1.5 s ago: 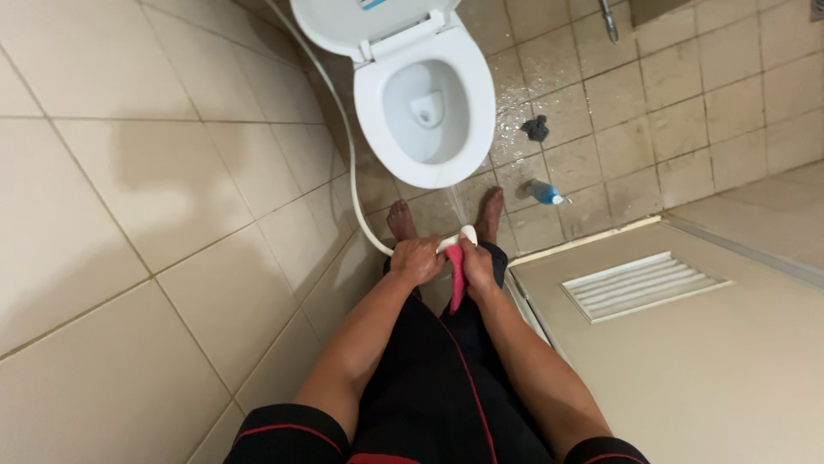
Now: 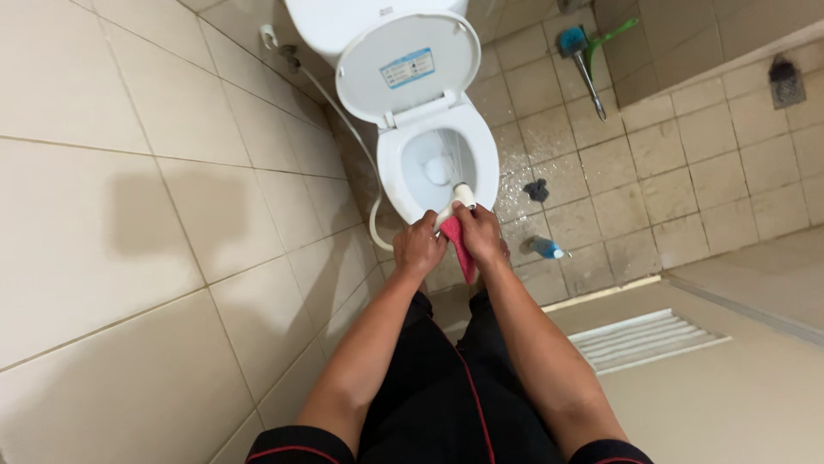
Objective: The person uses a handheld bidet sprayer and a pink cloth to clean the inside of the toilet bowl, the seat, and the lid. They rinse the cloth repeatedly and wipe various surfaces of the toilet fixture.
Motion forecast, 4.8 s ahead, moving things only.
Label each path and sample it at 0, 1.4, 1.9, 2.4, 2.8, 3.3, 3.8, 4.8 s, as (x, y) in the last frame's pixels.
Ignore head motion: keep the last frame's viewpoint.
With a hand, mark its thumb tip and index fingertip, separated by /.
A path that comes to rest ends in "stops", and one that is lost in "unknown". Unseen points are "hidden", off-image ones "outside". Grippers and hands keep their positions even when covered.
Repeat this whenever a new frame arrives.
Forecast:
white handheld bidet sprayer: (460, 198) (397, 186) (391, 167) (408, 126) (459, 127) (451, 177) (456, 187) (449, 146)
pink cloth: (458, 245) (404, 232) (402, 216) (411, 185) (450, 180) (445, 222) (448, 231) (439, 199)
left hand: (447, 231)/(436, 221) (387, 224)/(381, 215) (380, 207)/(372, 194) (393, 172)/(385, 161) (437, 161)/(426, 153) (432, 207)/(422, 197) (435, 216)/(425, 207) (425, 185)/(418, 172)
right hand: (460, 205)/(461, 215) (395, 192)/(400, 203) (385, 175)/(395, 187) (406, 137)/(404, 144) (460, 134)/(451, 143) (452, 182)/(444, 191) (458, 193)/(450, 204) (446, 155)/(441, 159)

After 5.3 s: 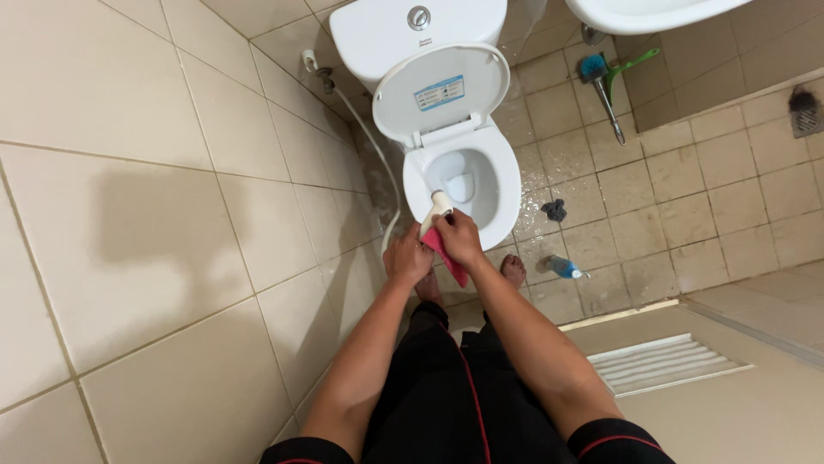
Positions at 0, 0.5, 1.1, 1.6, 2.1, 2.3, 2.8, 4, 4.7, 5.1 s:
white handheld bidet sprayer: (439, 206) (455, 176) (498, 151) (516, 157) (448, 158) (430, 183) (467, 218) (444, 226) (462, 269) (498, 241)
pink cloth: (443, 255) (456, 231) (487, 207) (494, 208) (446, 214) (436, 236) (459, 261) (442, 273) (462, 310) (489, 284)
left hand: (429, 238)/(423, 224) (439, 216)/(432, 205) (474, 186)/(467, 177) (486, 187)/(481, 177) (433, 197)/(424, 188) (423, 218)/(413, 213) (445, 246)/(439, 237) (433, 258)/(428, 253) (442, 291)/(436, 276) (477, 264)/(471, 257)
right hand: (436, 213)/(439, 215) (449, 189)/(452, 192) (494, 163)/(489, 166) (511, 169)/(503, 174) (446, 172)/(443, 173) (429, 195)/(431, 198) (466, 227)/(461, 231) (440, 237)/(437, 241) (459, 276)/(453, 285) (495, 245)/(488, 250)

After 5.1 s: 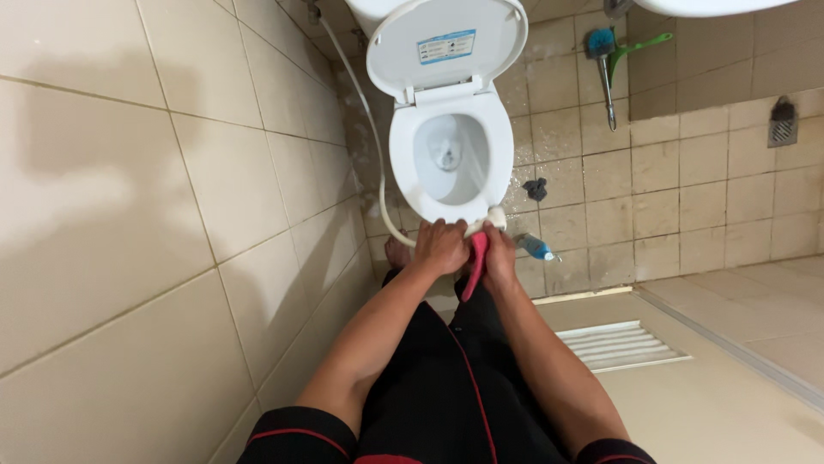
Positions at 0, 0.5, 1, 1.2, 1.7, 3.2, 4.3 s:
white handheld bidet sprayer: (493, 219) (481, 173) (522, 138) (522, 128) (518, 149) (423, 124) (450, 248)
pink cloth: (476, 262) (479, 220) (492, 188) (487, 176) (469, 190) (420, 185) (549, 301)
white toilet lid with seat: (447, 45) (447, 45) (447, 45) (447, 53) (459, 99) (459, 149) (459, 149)
left hand: (469, 241)/(462, 232) (466, 208)/(459, 195) (456, 117)/(435, 103) (416, 62)/(392, 17) (430, 118)/(434, 105) (408, 133)/(418, 132) (440, 247)/(439, 241)
right hand: (489, 222)/(480, 227) (473, 179)/(470, 179) (516, 140)/(501, 144) (513, 129)/(504, 135) (496, 148)/(490, 149) (406, 130)/(420, 136) (582, 276)/(563, 287)

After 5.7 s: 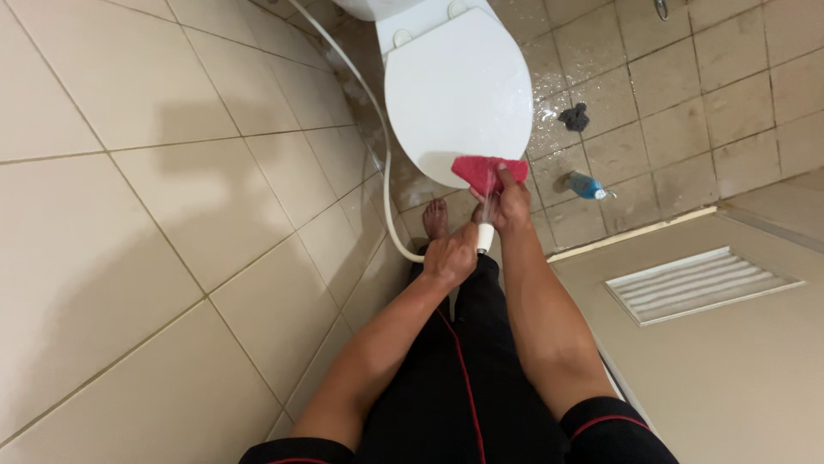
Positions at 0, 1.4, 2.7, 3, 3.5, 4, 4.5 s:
white handheld bidet sprayer: (483, 237) (483, 226) (442, 245) (434, 244) (448, 270) (445, 251) (442, 221)
pink cloth: (487, 174) (506, 172) (611, 127) stops
left hand: (470, 237)/(469, 233) (481, 236)/(470, 226) (434, 248)/(431, 229) (423, 250)/(422, 241) (433, 266)/(433, 254) (435, 257)/(431, 247) (434, 233)/(427, 225)
right hand: (506, 166)/(492, 165) (527, 168)/(514, 166) (513, 252)/(502, 241) (562, 271)/(553, 274) (550, 273)/(540, 271) (557, 283)/(547, 284) (548, 276)/(539, 277)

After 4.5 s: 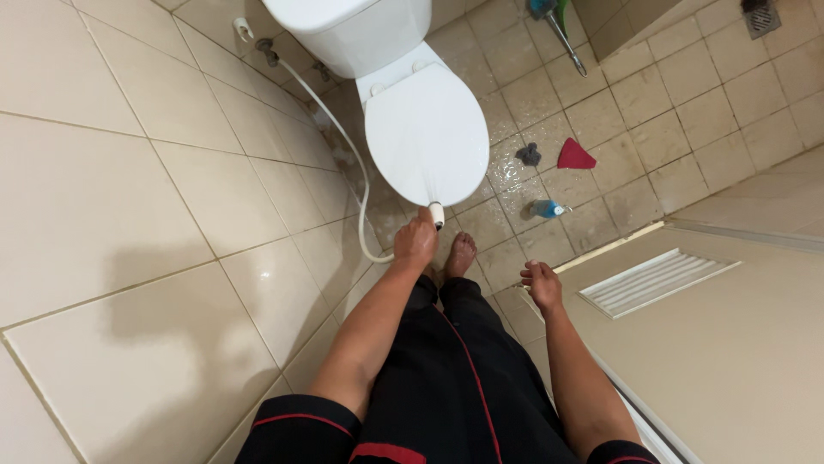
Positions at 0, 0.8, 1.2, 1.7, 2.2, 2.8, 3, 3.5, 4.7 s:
white handheld bidet sprayer: (435, 215) (433, 169) (419, 159) (458, 155) (430, 147) (420, 140) (428, 137) (420, 135) (417, 21)
left hand: (429, 226)/(423, 220) (441, 183)/(424, 176) (426, 174)/(413, 171) (431, 143)/(434, 138) (367, 57)/(395, 51) (394, 71)/(407, 77) (398, 101)/(403, 70) (380, 105)/(389, 63) (415, 124)/(425, 142)
right hand: (532, 258)/(524, 263) (499, 256)/(505, 251) (445, 164)/(430, 162) (463, 136)/(449, 151) (412, 149)/(419, 159) (400, 140)/(411, 148) (406, 139)/(413, 146) (402, 139)/(410, 146) (397, 17)/(402, 42)

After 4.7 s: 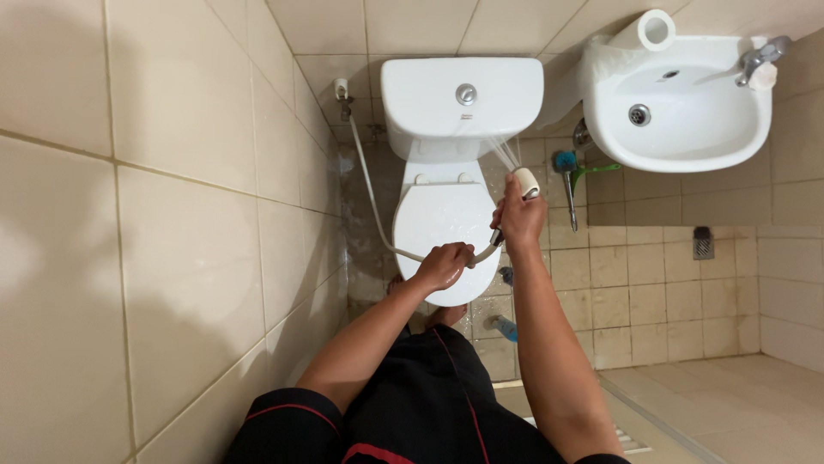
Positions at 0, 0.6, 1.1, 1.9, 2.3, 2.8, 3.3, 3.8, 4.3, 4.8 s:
white handheld bidet sprayer: (524, 186) (446, 161) (450, 194) (530, 205) (539, 225) (529, 236) (561, 206) (547, 190) (549, 202) (476, 266)
left hand: (472, 248)/(470, 262) (435, 235)/(442, 251) (423, 257)/(425, 273) (463, 261)/(461, 255) (468, 272)/(466, 264) (463, 286)/(460, 276) (489, 266)/(485, 252) (509, 267)/(506, 241) (502, 273)/(500, 246) (456, 320)/(449, 309)
right hand: (510, 174)/(503, 193) (429, 162)/(435, 176) (436, 193)/(434, 210) (520, 195)/(512, 205) (530, 213)/(522, 224) (518, 229)/(511, 238) (551, 195)/(541, 204) (533, 186)/(524, 199) (535, 195)/(525, 205) (464, 265)/(463, 275)

